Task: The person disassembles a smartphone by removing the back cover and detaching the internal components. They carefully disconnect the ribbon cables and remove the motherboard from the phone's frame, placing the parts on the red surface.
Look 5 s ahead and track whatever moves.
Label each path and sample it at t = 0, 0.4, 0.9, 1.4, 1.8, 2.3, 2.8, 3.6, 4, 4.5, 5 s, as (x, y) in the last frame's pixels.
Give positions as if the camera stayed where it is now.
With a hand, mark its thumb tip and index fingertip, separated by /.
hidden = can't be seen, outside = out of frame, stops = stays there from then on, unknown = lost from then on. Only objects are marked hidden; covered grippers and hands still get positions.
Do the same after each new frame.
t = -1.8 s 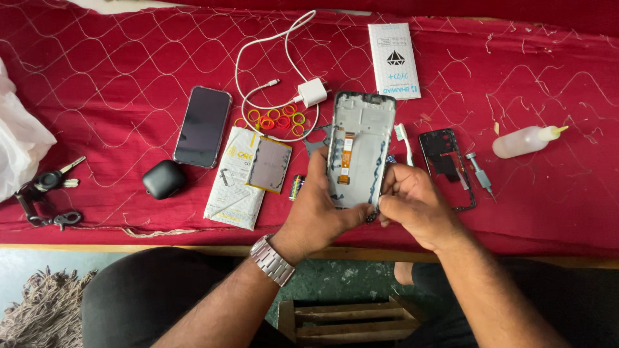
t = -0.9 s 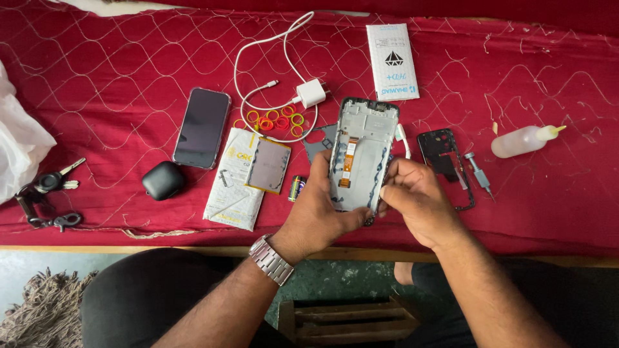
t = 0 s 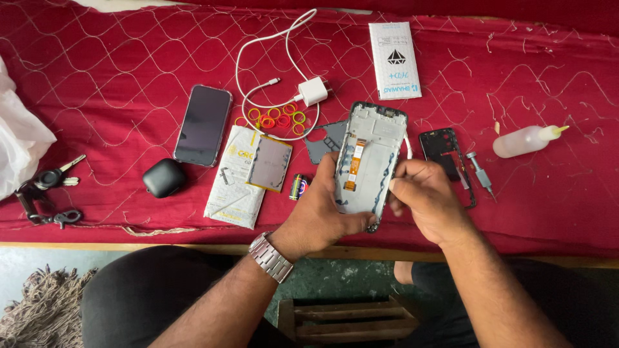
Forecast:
opened smartphone frame with orange ribbon cable: (368, 164) (370, 168) (374, 170) (370, 171) (371, 170) (374, 174) (377, 176) (368, 172) (371, 170) (318, 126) (288, 137)
left hand: (373, 222)/(355, 163) (374, 226)/(356, 165) (373, 228)/(356, 165) (374, 225)/(358, 164) (376, 226)/(358, 165) (373, 230)/(358, 166) (375, 233)/(363, 167) (369, 227)/(354, 169) (371, 226)/(351, 167) (339, 174)/(313, 128) (289, 166)/(285, 122)
right hand: (392, 182)/(393, 189) (394, 179)/(389, 178) (402, 173)/(395, 168) (403, 170)/(396, 166) (405, 172)/(399, 166) (402, 175)/(399, 176) (409, 169)/(403, 172) (389, 178)/(386, 166) (389, 179)/(390, 163) (412, 167)/(419, 135) (404, 169)/(397, 170)

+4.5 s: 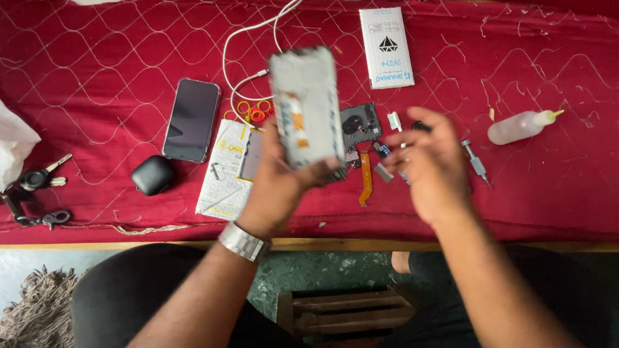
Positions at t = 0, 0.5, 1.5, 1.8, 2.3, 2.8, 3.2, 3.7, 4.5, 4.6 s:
opened smartphone frame with orange ribbon cable: (307, 114) (277, 126) (313, 176) (310, 178) (318, 187) (322, 187) (326, 193) (328, 196) (326, 202) (328, 203)
black phone motherboard: (351, 157) (351, 157) (361, 172) (400, 150) (376, 143) (367, 149) (337, 161) (338, 162) (329, 169) (329, 169)
left hand: (330, 163)/(302, 117) (278, 156)/(273, 111) (293, 173)/(312, 157) (291, 177)/(308, 165) (298, 192)/(317, 170) (301, 188)/(320, 170) (308, 193)/(327, 172) (307, 193)/(328, 172) (311, 181)/(329, 174) (309, 185)/(329, 174)
right hand: (406, 154)/(412, 122) (398, 157)/(391, 158) (368, 170)/(370, 163) (415, 159)/(428, 150) (392, 160)/(410, 133) (390, 159)/(400, 138) (364, 166)/(371, 151) (359, 168)/(367, 149) (350, 174)/(356, 176) (350, 174)/(356, 176)

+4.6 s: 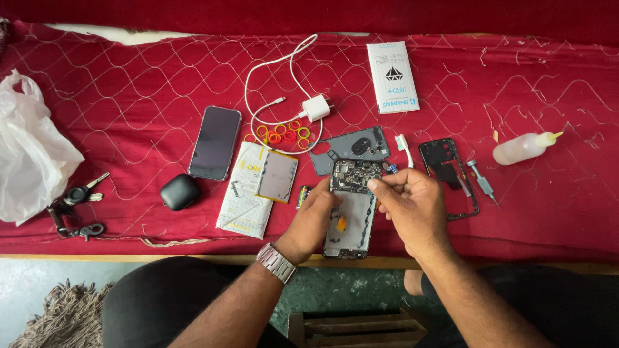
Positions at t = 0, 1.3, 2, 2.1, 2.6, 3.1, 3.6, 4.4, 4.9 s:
opened smartphone frame with orange ribbon cable: (351, 210) (345, 210) (363, 210) (369, 203) (359, 203) (357, 204) (354, 208) (346, 211) (250, 143)
black phone motherboard: (356, 176) (351, 175) (371, 169) (380, 162) (369, 170) (366, 171) (360, 179) (354, 178) (217, 112)
left hand: (334, 194)/(351, 184) (342, 181)/(353, 186) (341, 202)/(360, 179) (349, 225)/(364, 176) (352, 188)/(358, 187) (351, 188)/(357, 191) (344, 191)/(352, 193) (336, 184)/(342, 181) (218, 130)/(237, 118)
right hand: (372, 182)/(377, 185) (385, 174)/(382, 173) (380, 173)/(373, 169) (390, 166)/(384, 163) (378, 176)/(372, 170) (375, 178)/(370, 172) (367, 187)/(365, 177) (366, 187)/(359, 178) (409, 161)/(406, 162)

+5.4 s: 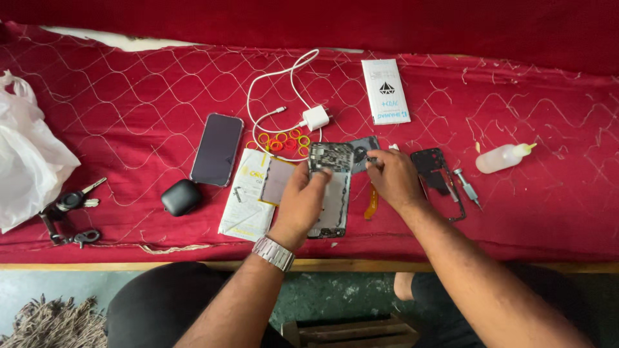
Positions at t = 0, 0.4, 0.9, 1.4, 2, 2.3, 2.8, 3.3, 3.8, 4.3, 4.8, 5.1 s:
opened smartphone frame with orange ribbon cable: (329, 189) (330, 193) (347, 200) (351, 212) (353, 216) (353, 217) (353, 219) (347, 222) (358, 211) (367, 206) (363, 211) (364, 200)
black phone motherboard: (331, 158) (333, 160) (356, 170) (363, 182) (365, 185) (365, 186) (366, 187) (364, 189) (369, 180) (373, 180) (369, 184) (375, 178)
tiny black phone component: (372, 160) (370, 159) (393, 171) (356, 174) hidden hidden hidden hidden hidden hidden hidden hidden
left hand: (327, 167)/(329, 165) (331, 172)/(335, 159) (349, 177)/(352, 177) (357, 192)/(361, 181) (348, 182)/(351, 191) (344, 182)/(348, 196) (348, 184)/(356, 190) (346, 186)/(351, 195) (348, 182)/(359, 177) (351, 184)/(360, 175) (349, 183)/(355, 182) (350, 177)/(342, 167)
right hand: (369, 164)/(370, 155) (369, 159)/(369, 159) (394, 177)/(397, 165) (360, 180)/(362, 170) (360, 186)/(360, 176) (356, 192)/(364, 171) (358, 187)/(356, 181) (356, 192)/(358, 188) (362, 178)/(361, 170) (366, 180)/(365, 170) (361, 186)/(361, 173) (367, 175)/(368, 168)

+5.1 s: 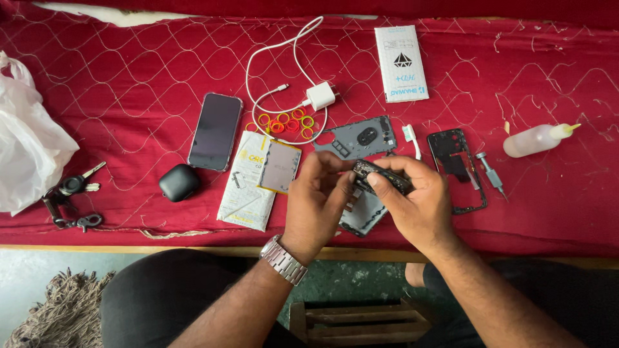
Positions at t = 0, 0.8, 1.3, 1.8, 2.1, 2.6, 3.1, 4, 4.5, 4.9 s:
left hand: (352, 177)/(344, 165) (355, 182)/(349, 173) (354, 181)/(355, 171) (355, 187)/(355, 169) (355, 185)/(358, 176) (358, 187)/(359, 178) (356, 182)/(358, 179) (356, 184)/(359, 174) (355, 191)/(349, 184) (358, 182)/(350, 170)
right hand: (371, 176)/(373, 167) (368, 180)/(368, 172) (371, 181)/(374, 174) (370, 182)/(372, 175) (366, 189)/(371, 173) (367, 187)/(372, 173) (366, 186)/(369, 173) (373, 183)/(376, 167) (367, 192)/(371, 175) (378, 180)/(383, 166)

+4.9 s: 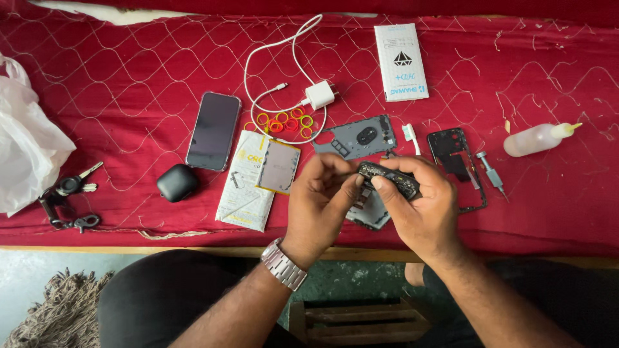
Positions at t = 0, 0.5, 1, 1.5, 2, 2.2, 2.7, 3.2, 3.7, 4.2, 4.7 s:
opened smartphone frame with orange ribbon cable: (375, 199) (376, 197) (377, 197) (375, 199) (370, 209) (369, 210) (286, 150) (302, 188) (351, 197) (356, 205) (358, 209)
black phone motherboard: (388, 181) (387, 184) (388, 183) (388, 184) (381, 187) (380, 177) (268, 104) (296, 144) (361, 160) (368, 170) (371, 174)
left hand: (358, 182)/(350, 170) (360, 182)/(359, 177) (358, 185)/(352, 163) (360, 182)/(360, 168) (357, 185)/(356, 182) (359, 190)/(359, 168) (248, 122)/(279, 111) (260, 156)/(303, 143) (350, 191)/(357, 170) (357, 202)/(363, 187) (359, 206)/(364, 189)
right hand: (378, 180)/(383, 166) (373, 184)/(379, 170) (376, 181)/(383, 169) (376, 184)/(382, 170) (371, 188)/(373, 175) (377, 176)/(377, 162) (402, 151)/(402, 148) (374, 166)/(371, 161) (427, 170)/(427, 159) (421, 187)/(424, 172) (413, 183)/(415, 169)

